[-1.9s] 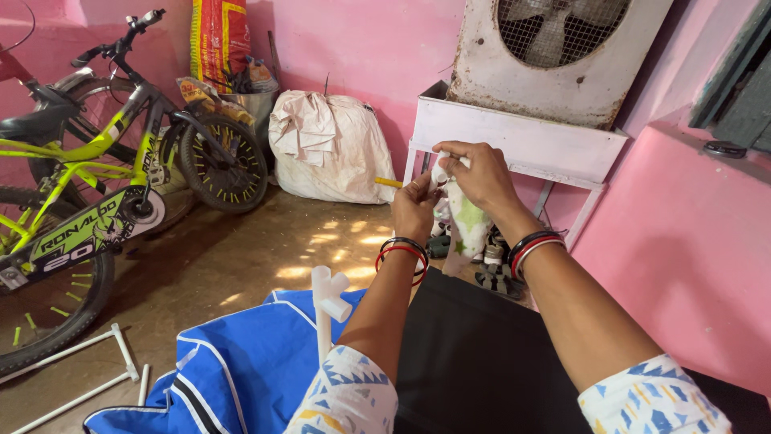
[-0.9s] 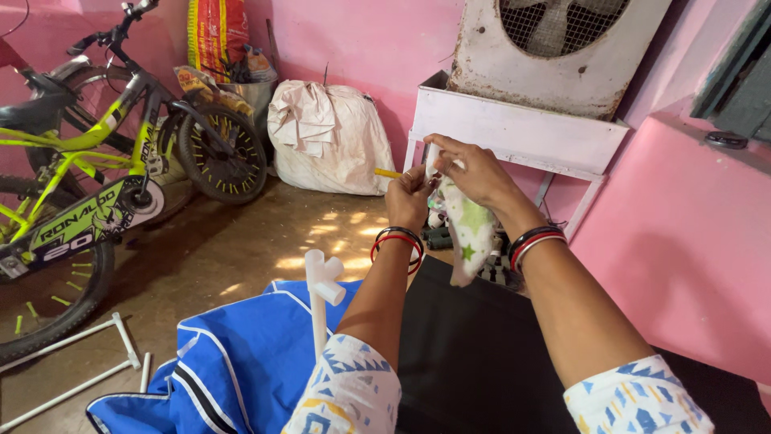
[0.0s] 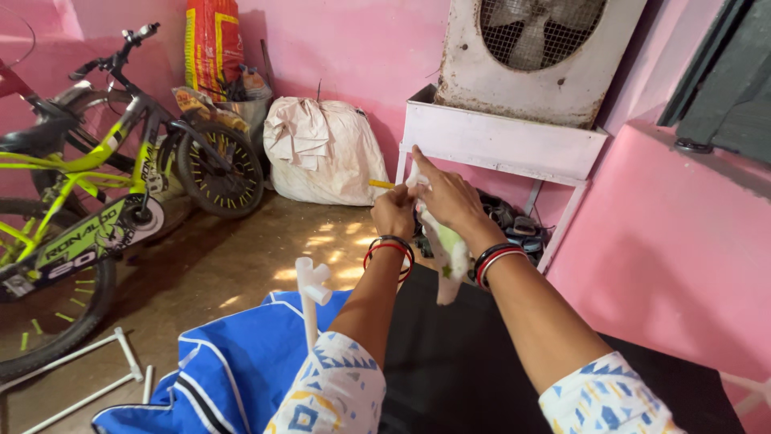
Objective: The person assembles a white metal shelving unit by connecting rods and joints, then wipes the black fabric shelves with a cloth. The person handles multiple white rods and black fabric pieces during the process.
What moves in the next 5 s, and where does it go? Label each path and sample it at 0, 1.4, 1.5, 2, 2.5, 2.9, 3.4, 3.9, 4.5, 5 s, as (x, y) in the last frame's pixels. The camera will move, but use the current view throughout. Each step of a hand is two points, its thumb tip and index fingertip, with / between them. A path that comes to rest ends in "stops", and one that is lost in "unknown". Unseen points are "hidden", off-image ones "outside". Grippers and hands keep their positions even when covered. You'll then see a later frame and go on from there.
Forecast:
white cloth with green stars: (446, 245) outside outside outside outside outside outside outside outside outside
left hand: (408, 194)/(403, 187) outside outside outside outside outside outside outside outside outside
right hand: (411, 192)/(416, 146) outside outside outside outside outside outside outside outside outside

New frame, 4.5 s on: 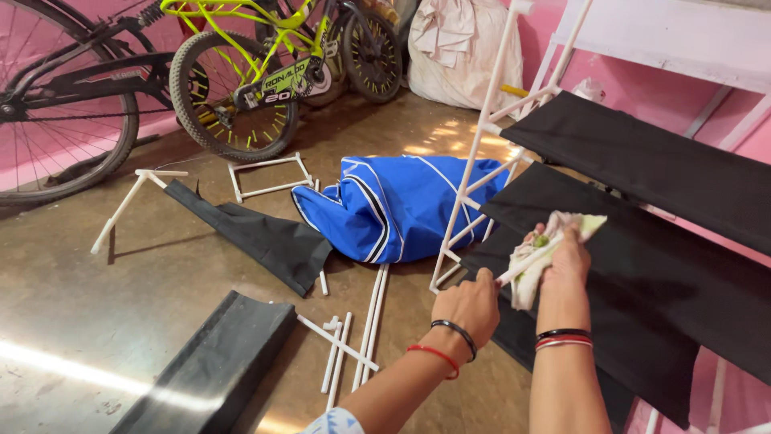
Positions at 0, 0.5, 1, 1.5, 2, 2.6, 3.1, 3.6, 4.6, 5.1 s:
white cloth with green stars: (545, 250) (456, 209) (535, 254) (482, 213) (529, 245) (426, 232) (443, 304) (448, 302) (495, 224) (471, 247)
white rod: (530, 259) (463, 190) (509, 266) (486, 208) (522, 257) (418, 217) (383, 238) (393, 236) (465, 236) (472, 211)
left hand: (495, 285)/(483, 288) (451, 238)/(452, 242) (479, 279)/(466, 297) (474, 265)/(465, 257) (496, 271)/(498, 287) (395, 203)/(403, 200) (359, 212)/(360, 205) (376, 213)/(378, 205) (419, 237)/(422, 257) (429, 235)/(438, 236)
right hand: (575, 227)/(551, 225) (464, 213)/(462, 194) (580, 220)/(556, 237) (464, 224)/(484, 217) (616, 209)/(570, 226) (424, 243)/(435, 243) (392, 258)/(407, 274) (400, 257)/(408, 271) (517, 198)/(510, 204) (484, 205)/(465, 203)

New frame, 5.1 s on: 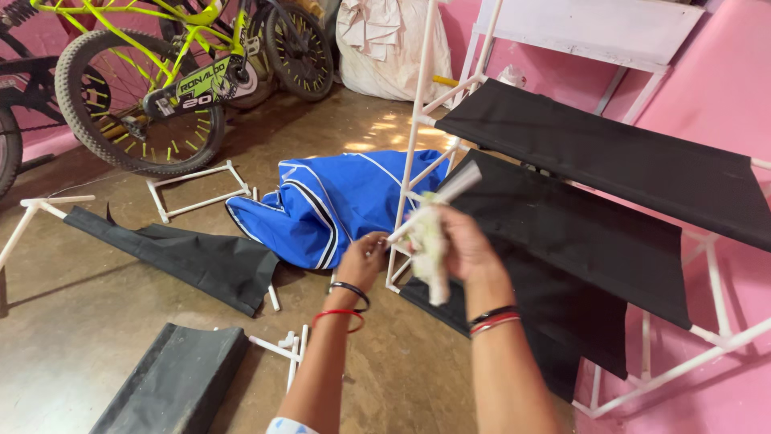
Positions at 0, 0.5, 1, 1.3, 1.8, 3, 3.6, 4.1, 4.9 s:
white cloth with green stars: (430, 245) (456, 238) (465, 238) (447, 248) (422, 265) (436, 293) (416, 207) (393, 249) (394, 248)
white rod: (428, 211) (449, 215) (451, 230) (456, 210) (441, 197) (359, 227) (382, 211) (416, 179) (428, 188)
left hand: (387, 237)/(395, 236) (410, 250)/(418, 247) (408, 264)/(406, 250) (404, 255)/(408, 245) (396, 237)/(400, 238) (338, 210)/(310, 192) (332, 210)/(315, 213) (397, 215)/(401, 239) (389, 225)/(390, 250)
right hand: (438, 202)/(419, 201) (460, 196)/(446, 204) (487, 190)/(466, 200) (451, 197)/(435, 206) (409, 217)/(399, 233) (394, 256)/(395, 263) (449, 183)/(442, 177) (387, 196)/(379, 219) (397, 195)/(384, 209)

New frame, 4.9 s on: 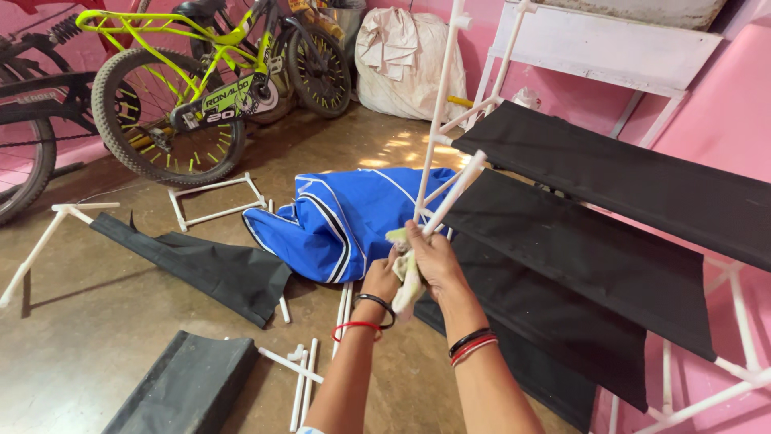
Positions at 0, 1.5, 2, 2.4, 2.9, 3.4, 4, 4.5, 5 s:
white cloth with green stars: (406, 271) (450, 290) (477, 247) (511, 243) (439, 247) (451, 241) (437, 267) (454, 318) (493, 247)
white rod: (441, 213) (395, 262) (436, 257) (439, 261) (467, 228) (474, 233) (455, 205) (392, 257) (461, 255)
left hand: (401, 248)/(401, 273) (331, 239)/(331, 239) (388, 248)/(389, 277) (381, 253)/(378, 283) (427, 267)/(421, 284) (429, 263)/(427, 260) (431, 275)/(436, 278) (380, 239)/(343, 219) (406, 250)/(406, 271)
right hand: (411, 219)/(398, 232) (433, 250)/(432, 250) (507, 221)/(501, 217) (554, 228)/(543, 221) (468, 200)/(459, 206) (485, 220)/(471, 222) (463, 220)/(433, 231) (421, 298)/(428, 302) (517, 218)/(509, 216)

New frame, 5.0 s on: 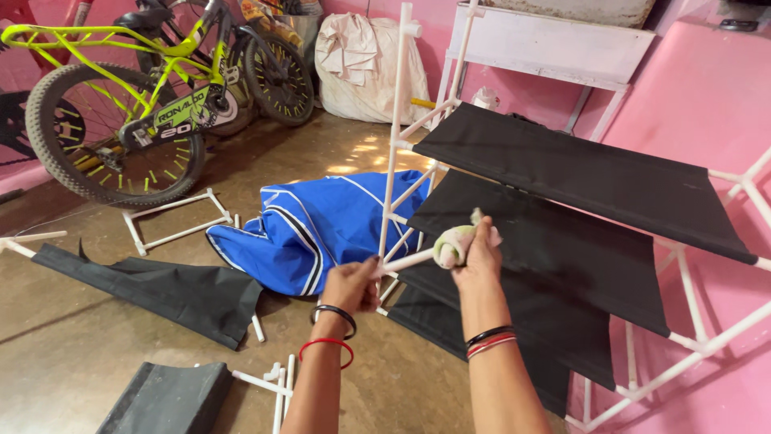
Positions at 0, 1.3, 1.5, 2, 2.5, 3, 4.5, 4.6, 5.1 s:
white cloth with green stars: (458, 244) (449, 243) (390, 262) (426, 318) (438, 247) (458, 225) (422, 280) (453, 269) (426, 288)
white rod: (428, 254) (445, 257) (412, 221) (366, 265) (376, 253) (426, 250) (449, 251) (440, 271) (443, 245)
left hand: (373, 255)/(375, 276) (402, 276)/(399, 290) (396, 286)/(397, 273) (341, 243)/(317, 223) (321, 248)/(317, 245) (380, 257)/(382, 281) (405, 272)/(401, 289) (404, 284)/(398, 314) (416, 274)/(415, 273)
right hand: (478, 212)/(470, 211) (478, 214)/(455, 221) (395, 234)/(385, 244) (392, 294)/(395, 302) (448, 213)/(453, 224) (473, 204)/(469, 204) (471, 215)/(460, 222) (516, 218)/(495, 226) (455, 223)/(431, 249)

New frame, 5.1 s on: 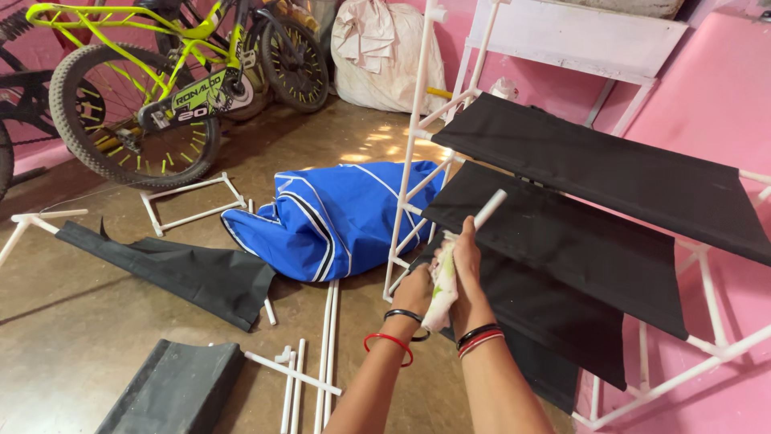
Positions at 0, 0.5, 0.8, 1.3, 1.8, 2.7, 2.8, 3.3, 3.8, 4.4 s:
white cloth with green stars: (442, 281) (428, 264) (484, 232) (416, 212) (484, 161) (455, 158) (474, 152) (459, 153) (448, 149) (486, 127)
white rod: (460, 239) (436, 208) (463, 260) (469, 163) (510, 151) (507, 120) (511, 114) (515, 105) (513, 102) (523, 44)
left hand: (431, 266)/(430, 265) (416, 256)/(421, 262) (429, 289)/(427, 308) (430, 221)/(437, 214) (471, 181)/(476, 200) (463, 165)/(458, 166) (457, 163)/(459, 177) (473, 147)/(472, 149) (463, 148)/(467, 148) (461, 84)/(458, 85)
right hand: (474, 216)/(449, 242) (427, 232)/(419, 228) (520, 196)/(518, 195) (460, 166)/(442, 180) (527, 129)/(514, 136) (482, 126)/(458, 143) (513, 100)/(491, 122) (498, 111)/(483, 126) (475, 123)/(456, 137) (500, 62)/(485, 81)

